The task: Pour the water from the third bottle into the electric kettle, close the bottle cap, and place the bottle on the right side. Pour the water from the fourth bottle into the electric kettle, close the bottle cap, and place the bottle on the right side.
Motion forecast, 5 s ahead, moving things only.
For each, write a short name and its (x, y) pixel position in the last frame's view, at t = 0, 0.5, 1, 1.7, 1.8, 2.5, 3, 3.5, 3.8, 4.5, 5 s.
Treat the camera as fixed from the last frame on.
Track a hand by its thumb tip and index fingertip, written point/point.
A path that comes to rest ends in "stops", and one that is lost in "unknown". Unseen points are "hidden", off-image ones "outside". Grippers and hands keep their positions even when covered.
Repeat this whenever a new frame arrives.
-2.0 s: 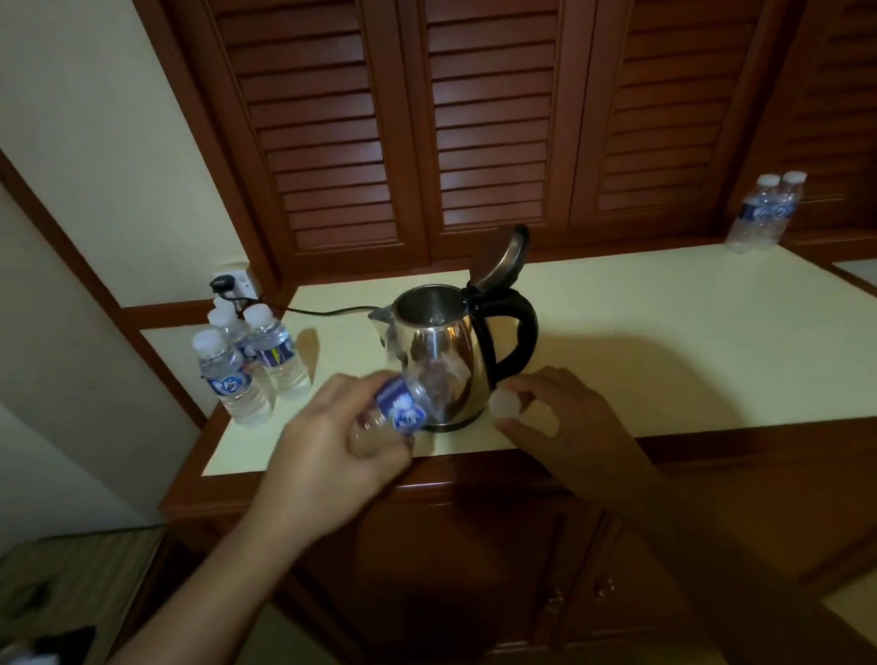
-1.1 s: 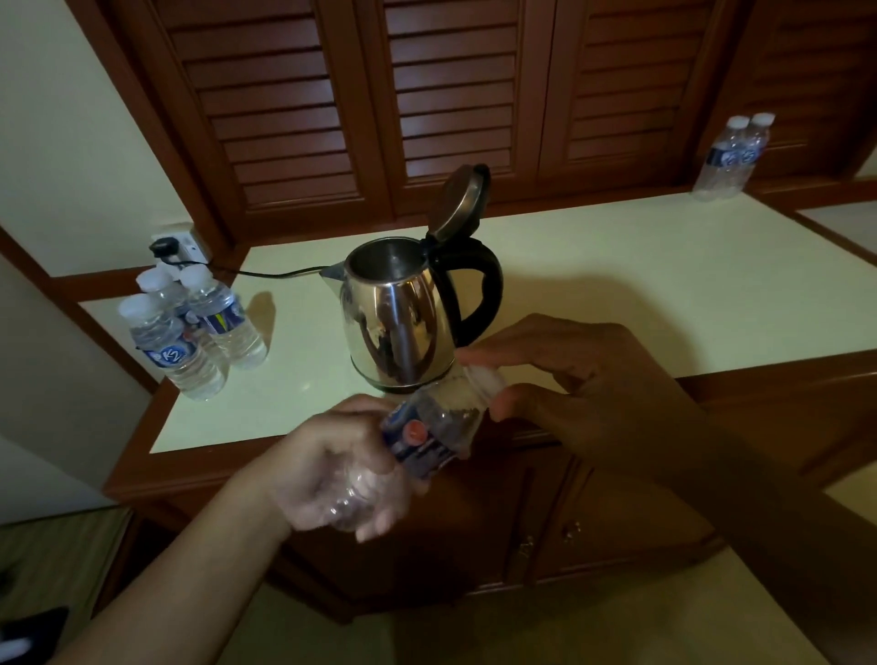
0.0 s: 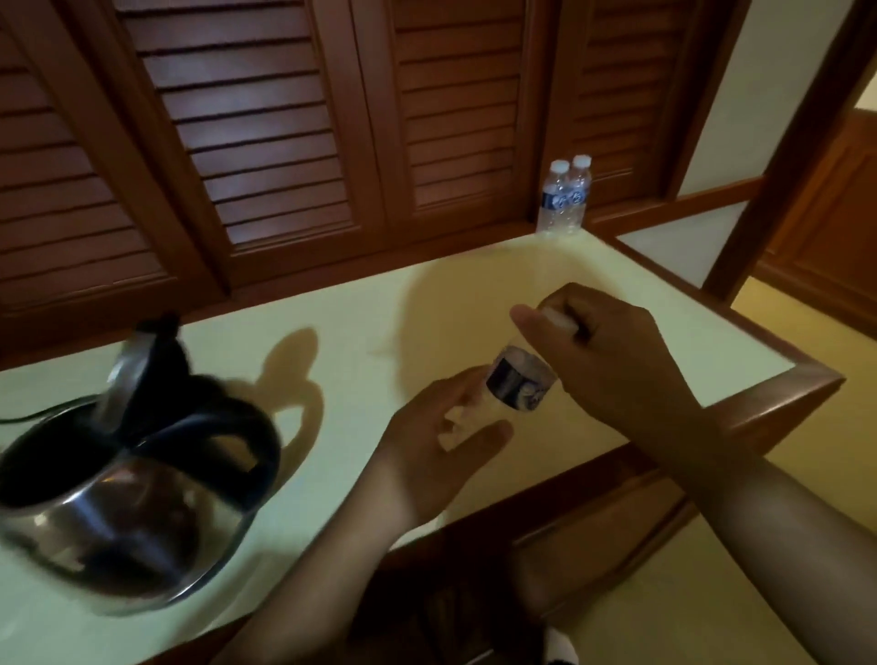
clear water bottle with blue label: (514, 384) (597, 247) (593, 214) stops
clear water bottle with blue label: outside outside outside outside outside outside outside outside outside outside (213, 647)
white bottle cap: (555, 324) (604, 195) (600, 175) stops
white bottle cap: outside outside outside outside outside outside outside outside outside outside (68, 644)
left hand: (502, 421)/(497, 365) (609, 278)/(604, 258) (605, 228)/(585, 214) (603, 231)/(584, 230) (600, 237)/(581, 237) (367, 463)/(357, 428) outside outside outside outside outside
right hand: (523, 312)/(547, 340) (634, 219)/(611, 218) (617, 271)/(616, 257) (617, 273)/(611, 261) (619, 271)/(611, 263) (410, 412)/(385, 408) outside outside outside outside outside

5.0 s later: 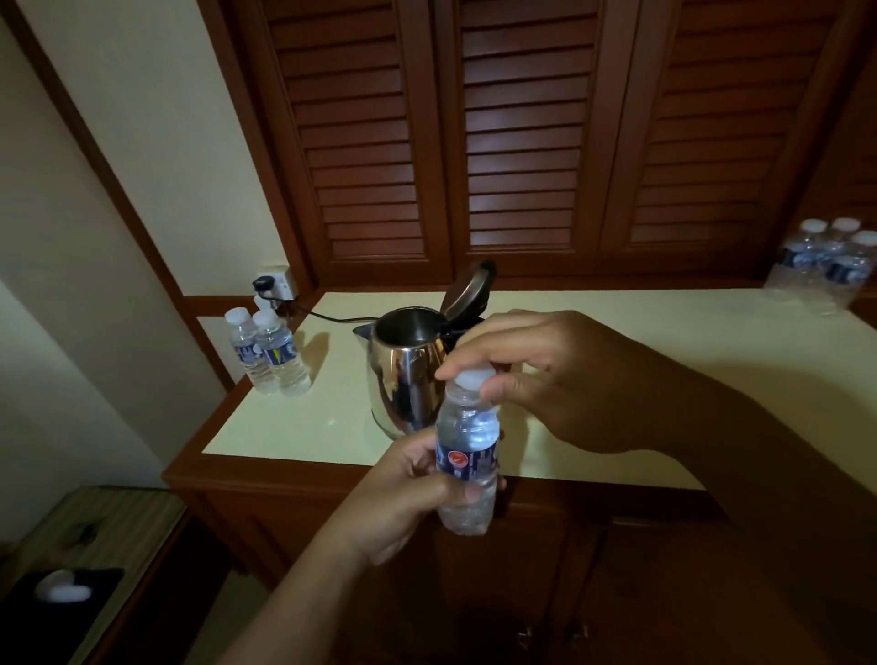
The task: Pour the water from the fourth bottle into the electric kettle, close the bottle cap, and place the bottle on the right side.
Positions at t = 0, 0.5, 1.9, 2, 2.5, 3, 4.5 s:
clear water bottle with blue label: (467, 457) (392, 429) (355, 315) (355, 313) (376, 303) (393, 302) (370, 321)
white bottle cap: (474, 377) (521, 429) hidden hidden hidden hidden (498, 426)
left hand: (484, 489)/(495, 454) (403, 450)/(403, 412) (340, 333)/(339, 285) (336, 331)/(342, 283) (334, 317)/(359, 274) (351, 306)/(381, 271) (357, 342)/(343, 298)
right hand: (483, 379)/(444, 368) (506, 430)/(509, 431) (478, 431)/(514, 397) (480, 431)/(510, 397) (483, 431)/(506, 399) (485, 432)/(497, 407) (491, 432)/(500, 416)

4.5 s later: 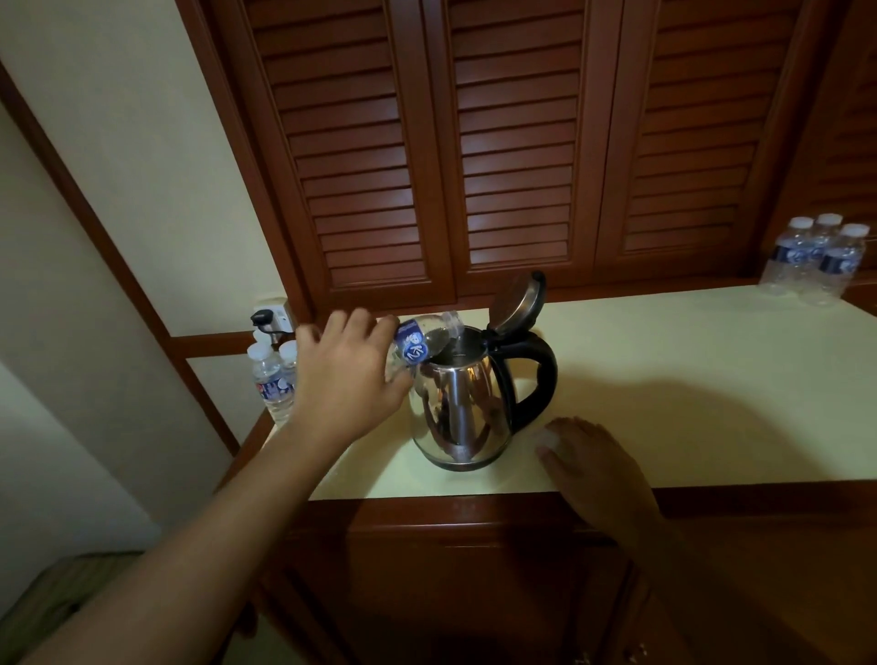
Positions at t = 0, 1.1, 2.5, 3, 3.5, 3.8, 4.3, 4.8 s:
clear water bottle with blue label: (408, 344) (469, 501) hidden (668, 410) outside (838, 288) (814, 271) (814, 268)
white bottle cap: (547, 440) (524, 457) hidden (726, 363) outside (851, 247) (825, 240) (823, 235)
left hand: (404, 366)/(385, 321) (481, 549)/(476, 482) unknown
right hand: (544, 447)/(547, 430) (529, 477)/(518, 437) unknown

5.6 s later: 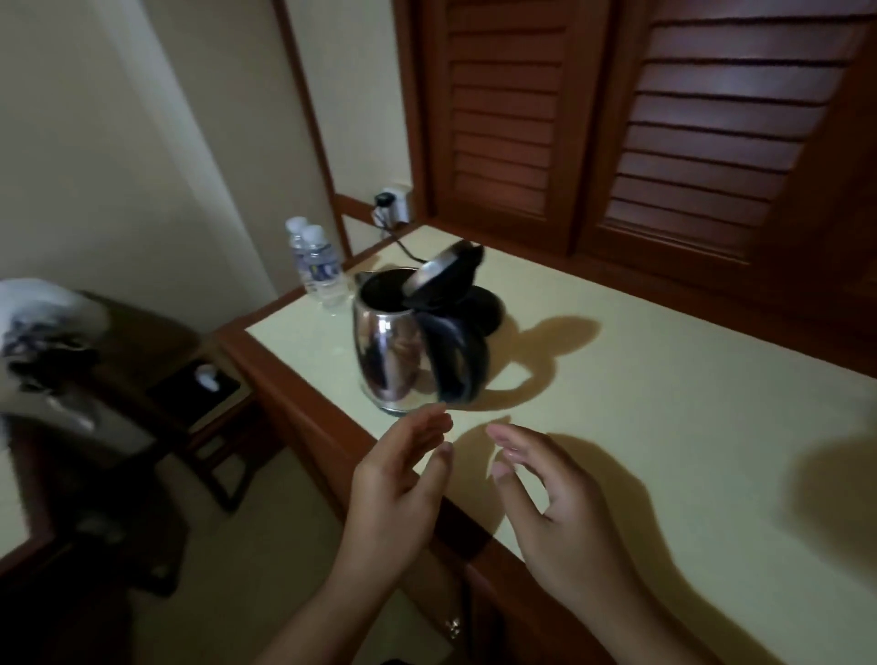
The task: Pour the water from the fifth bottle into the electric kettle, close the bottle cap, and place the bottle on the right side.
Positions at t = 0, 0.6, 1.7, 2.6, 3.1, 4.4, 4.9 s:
clear water bottle with blue label: (325, 270) (325, 270) (295, 310) (319, 430) (325, 356) (388, 260) (400, 260)
white bottle cap: (312, 233) (312, 233) (249, 251) (291, 361) (426, 433) hidden hidden
left hand: (444, 449)/(449, 410) (265, 310)/(264, 279) (278, 322)/(271, 270) (236, 467)/(302, 421) (281, 378)/(299, 338) (329, 263)/(358, 221) (322, 255)/(366, 227)
right hand: (498, 470)/(489, 427) (258, 318)/(257, 280) (211, 250)/(245, 245) (271, 369)/(269, 346) (407, 437)/(426, 422) (422, 430)/(475, 413) (429, 436)/(462, 420)

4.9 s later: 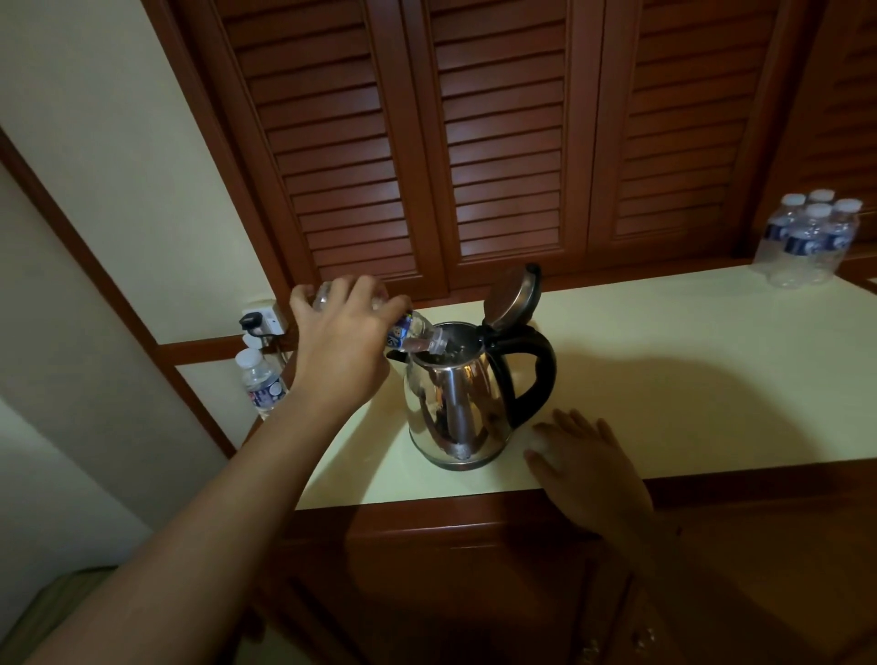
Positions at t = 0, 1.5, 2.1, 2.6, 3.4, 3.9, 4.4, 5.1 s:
clear water bottle with blue label: (403, 330) (395, 331) (430, 523) (396, 552) (395, 577) (395, 595) (477, 492) (571, 459)
white bottle cap: hidden (546, 442) (489, 471) (445, 505) (412, 566) (473, 495) (519, 443) (580, 396)
left hand: (357, 350)/(393, 303) (398, 357)/(388, 308) (452, 564)/(441, 488) (413, 595)/(426, 527) unknown
right hand: (535, 450)/(533, 428) (536, 446)/(540, 425) (491, 486)/(481, 441) (476, 522)/(450, 457) (440, 544)/(419, 515) (435, 477)/(473, 493) (514, 434)/(504, 441) (589, 452)/(593, 408)

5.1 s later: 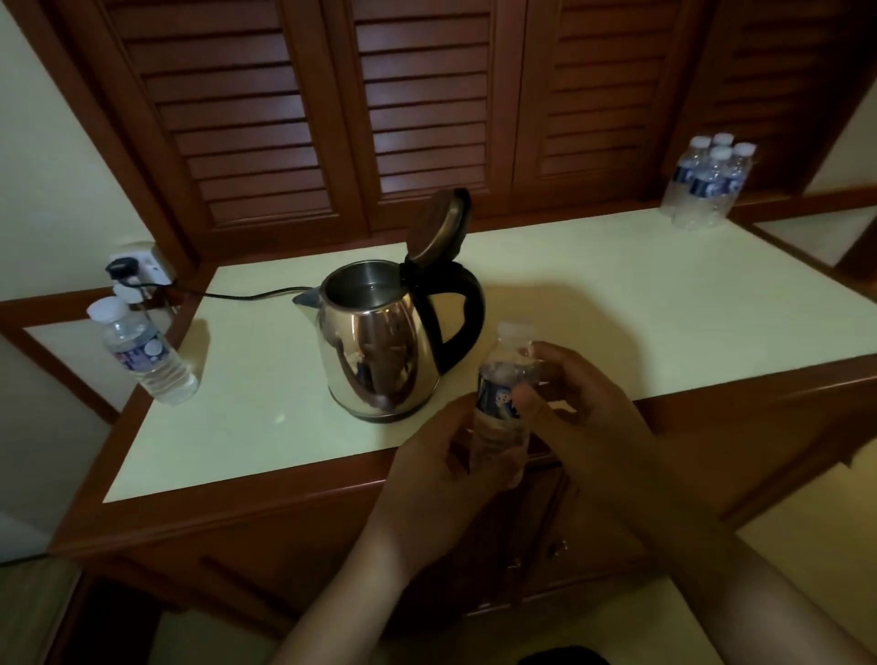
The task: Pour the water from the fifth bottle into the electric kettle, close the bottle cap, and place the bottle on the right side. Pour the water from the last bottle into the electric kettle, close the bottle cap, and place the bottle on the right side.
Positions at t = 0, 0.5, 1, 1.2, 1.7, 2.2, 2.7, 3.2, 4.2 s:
clear water bottle with blue label: (504, 402) (647, 291) (774, 197) (775, 195) (768, 197) (792, 179) hidden hidden hidden
white bottle cap: (515, 332) (664, 229) (791, 149) (792, 153) (784, 161) (798, 148) hidden hidden hidden
left hand: (518, 451)/(511, 409) (649, 336)/(632, 301) (770, 235)/(761, 212) (773, 225)/(755, 208) (767, 221)/(743, 206) (768, 237)/(734, 232) (580, 358)/(563, 326) (426, 452)/(393, 425) (176, 343)/(132, 337)
right hand: (523, 392)/(526, 345) (684, 285)/(668, 268) (798, 227)/(780, 220) (796, 245)/(789, 233) (810, 243)/(800, 232) (795, 248)/(786, 234) (628, 327)/(603, 310) (480, 435)/(446, 411) (191, 376)/(178, 334)

